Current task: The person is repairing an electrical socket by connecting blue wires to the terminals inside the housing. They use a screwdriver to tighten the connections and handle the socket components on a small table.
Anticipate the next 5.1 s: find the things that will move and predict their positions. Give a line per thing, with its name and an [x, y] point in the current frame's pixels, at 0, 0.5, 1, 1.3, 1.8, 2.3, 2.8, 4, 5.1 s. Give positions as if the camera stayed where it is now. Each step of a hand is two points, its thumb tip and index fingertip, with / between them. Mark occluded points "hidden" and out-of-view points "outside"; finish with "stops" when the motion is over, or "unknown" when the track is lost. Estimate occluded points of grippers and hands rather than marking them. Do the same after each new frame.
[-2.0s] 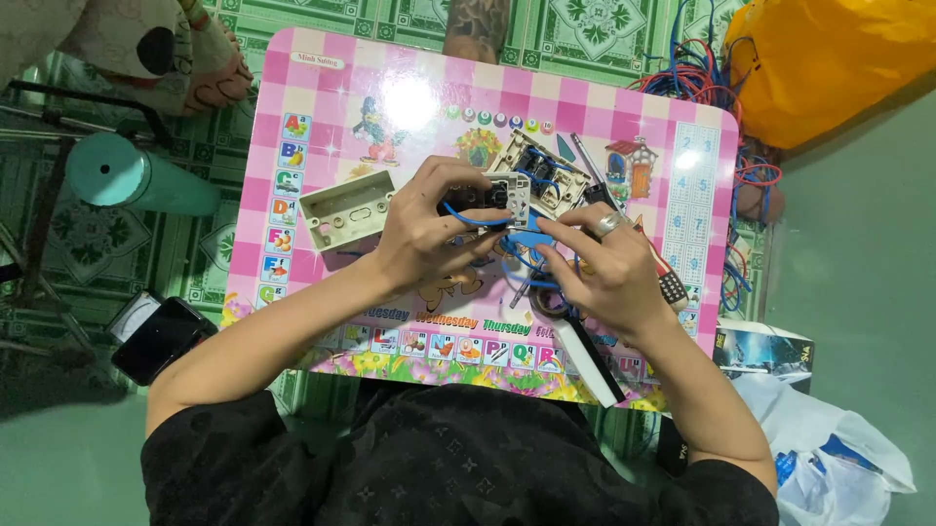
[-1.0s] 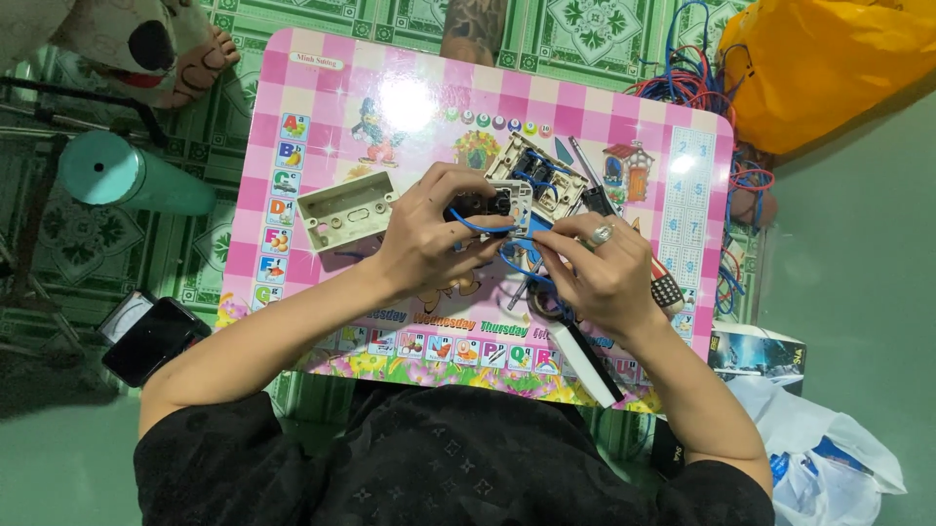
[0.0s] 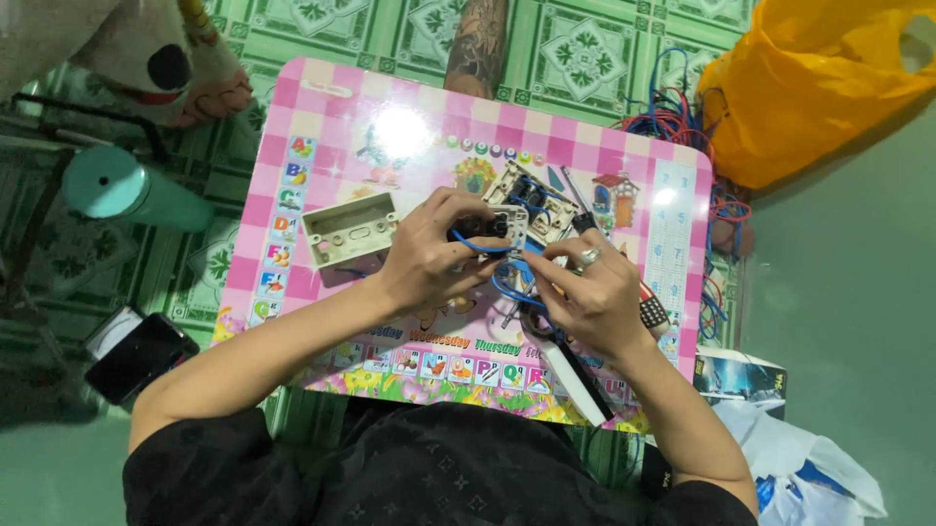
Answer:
white and black socket module with blue wires: [493, 228] [497, 221] [493, 217] [501, 220] [503, 215] [502, 214] [501, 215] [486, 202] [494, 218]
left hand: [502, 249]/[506, 242] [504, 241]/[509, 229] [503, 236]/[506, 225] [509, 234]/[511, 224] [511, 229]/[512, 222] [509, 227]/[512, 221] [507, 228]/[508, 223] [496, 222]/[501, 209] [502, 234]/[507, 229]
right hand: [539, 256]/[526, 255] [545, 254]/[529, 246] [537, 248]/[525, 244] [545, 249]/[531, 246] [548, 244]/[536, 242] [543, 243]/[535, 242] [542, 244]/[533, 241] [512, 282]/[513, 269] [509, 266]/[512, 274]

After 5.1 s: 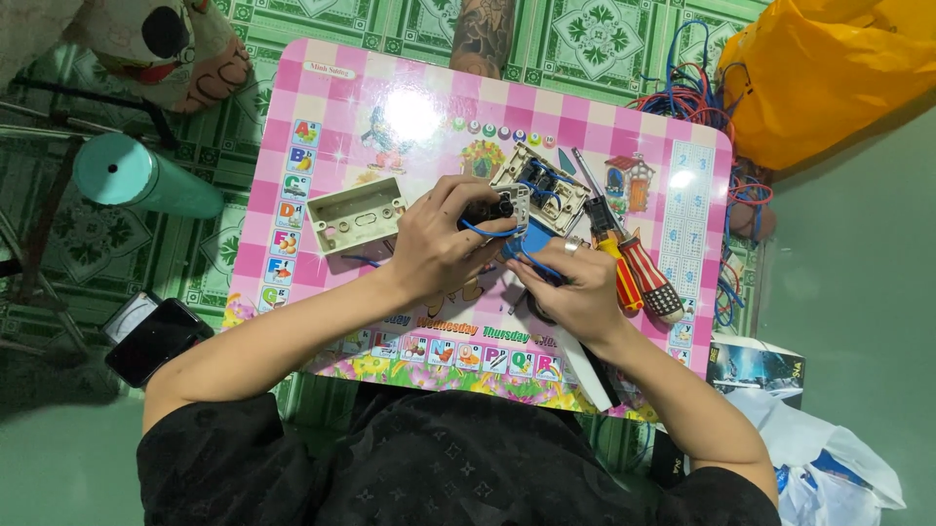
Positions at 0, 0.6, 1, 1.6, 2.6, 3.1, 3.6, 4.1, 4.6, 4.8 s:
white and black socket module with blue wires: [496, 209] [500, 220] [501, 229] [508, 228] [512, 234] stops
left hand: [507, 225]/[512, 220] [503, 237]/[510, 220] [502, 255]/[504, 243] [494, 244]/[491, 244] [501, 264]/[504, 257] [509, 249]/[516, 247] [534, 277]/[540, 279] [519, 270]/[537, 251] [493, 272]/[489, 261] [502, 264]/[495, 263]
right hand: [515, 258]/[519, 266] [512, 242]/[522, 240] [505, 258]/[515, 252] [550, 258]/[554, 261] [519, 270]/[526, 263] [563, 241]/[563, 234] [550, 291]/[549, 292] [568, 263]/[555, 267] [556, 257]/[547, 258] [557, 263]/[542, 263]

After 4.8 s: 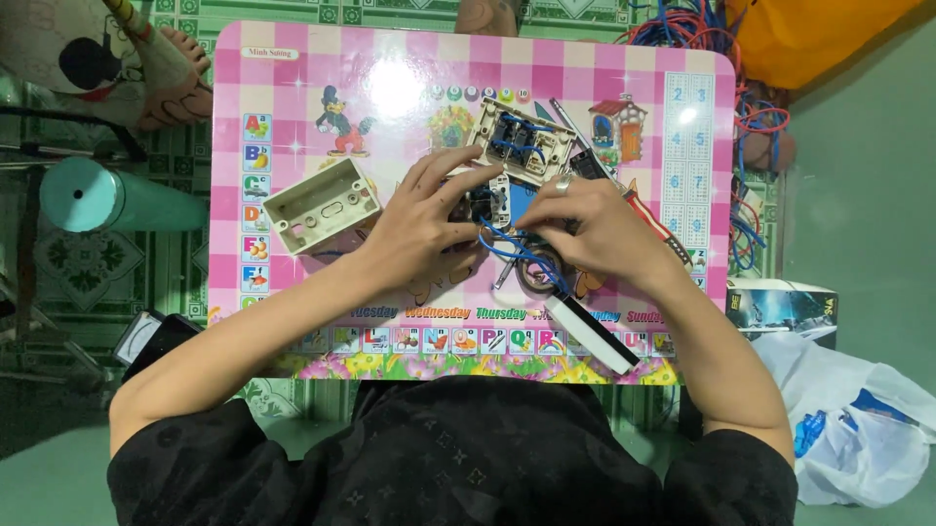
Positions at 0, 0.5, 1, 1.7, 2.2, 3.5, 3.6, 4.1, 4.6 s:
white and black socket module with blue wires: [478, 202] [471, 210] [469, 222] stops
left hand: [485, 234]/[476, 234] [495, 231]/[487, 227] [533, 171]/[549, 141] [559, 157]/[576, 145] [562, 164]/[583, 164] [558, 164]/[586, 176] [565, 170]/[589, 182] [559, 175]/[592, 186] [563, 179]/[588, 181]
right hand: [541, 225]/[524, 227] [520, 246]/[512, 235] [570, 181]/[586, 166] [582, 169]/[587, 152] [573, 172]/[582, 162] [588, 173]/[587, 166] [586, 176]/[586, 171] [570, 183]/[574, 177] [572, 178]/[584, 160]

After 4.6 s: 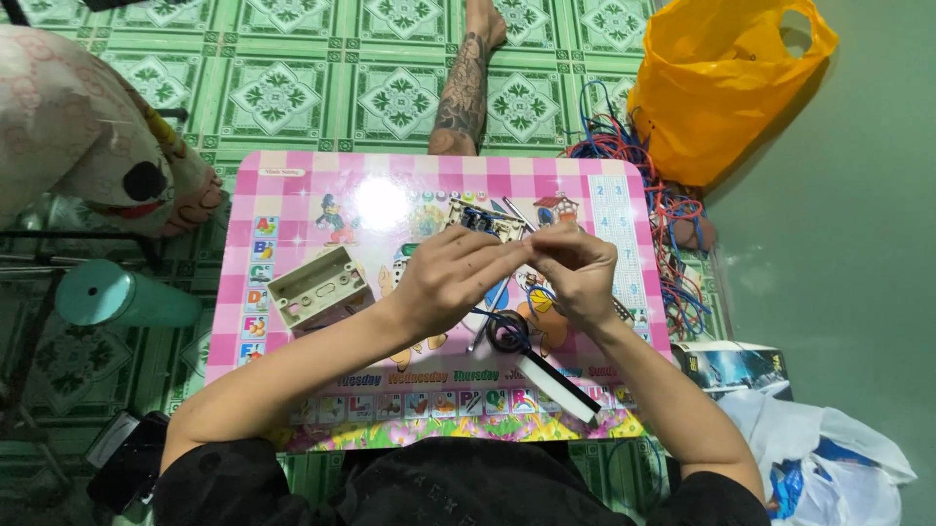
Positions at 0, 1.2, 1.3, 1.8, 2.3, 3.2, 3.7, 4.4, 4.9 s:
tiny metal terminal screw: hidden [504, 244] [506, 247] [525, 241] [518, 244] [510, 250] [511, 246] [510, 246] hidden
left hand: [514, 251]/[533, 251] [501, 225]/[513, 199] [496, 222]/[514, 201] [498, 227]/[509, 209] [505, 235]/[514, 222] [504, 250]/[506, 217] [505, 252]/[498, 221] [502, 250]/[496, 217] [441, 240]/[445, 218]
right hand: [525, 257]/[532, 241] [499, 276]/[506, 252] [506, 269]/[504, 246] [546, 263]/[528, 239] [521, 257]/[515, 234] [524, 263]/[510, 242] [526, 265]/[513, 244] [529, 260]/[515, 244] [538, 248]/[530, 230]

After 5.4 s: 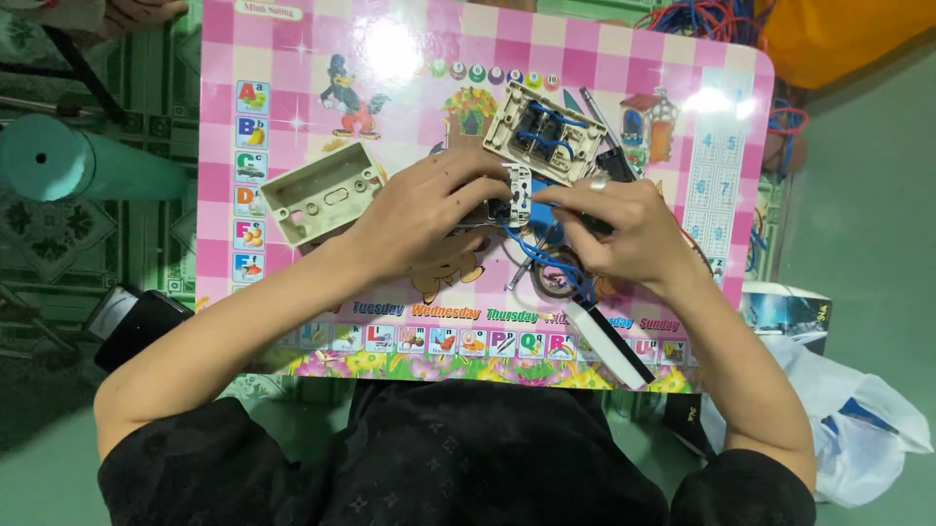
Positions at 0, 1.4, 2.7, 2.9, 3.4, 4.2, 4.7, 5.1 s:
white and black socket module with blue wires: [497, 199] [491, 186] [482, 201] [486, 201] [491, 183] [481, 203] [484, 187] [486, 183]
left hand: [479, 222]/[505, 184] [495, 214]/[490, 215] [490, 216]/[490, 216] [493, 220]/[492, 221] [492, 223]/[491, 222] [501, 230]/[484, 237] [489, 215]/[486, 212] [490, 213]/[495, 209]
right hand: [562, 207]/[538, 199] [543, 226]/[519, 215] [539, 211]/[533, 217] [524, 225]/[530, 219] [518, 230]/[521, 211] [547, 229]/[541, 221] [518, 253]/[521, 244] [527, 248]/[525, 234]

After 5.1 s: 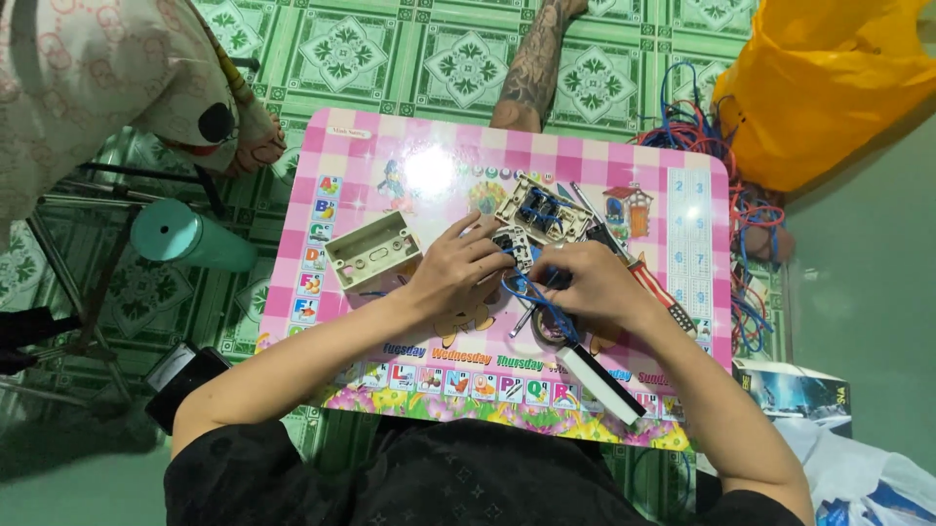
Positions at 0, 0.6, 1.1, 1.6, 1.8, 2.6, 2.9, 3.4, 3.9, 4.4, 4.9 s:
left hand: [507, 264]/[510, 260] [507, 270]/[504, 269] [507, 268]/[503, 266] [511, 262]/[507, 263] [511, 259]/[504, 264] [512, 261]/[503, 260] [514, 262]/[505, 261] [521, 272]/[497, 264] [519, 271]/[494, 273] [519, 272]/[507, 270] [516, 271]/[507, 264]
right hand: [540, 295]/[537, 281] [536, 273]/[526, 268] [524, 264]/[518, 252] [523, 259]/[516, 252] [527, 261]/[516, 252] [533, 266]/[515, 256] [526, 264]/[517, 249] [520, 278]/[510, 244] [544, 276]/[537, 270] [537, 271]/[530, 272] [534, 259]/[531, 265]

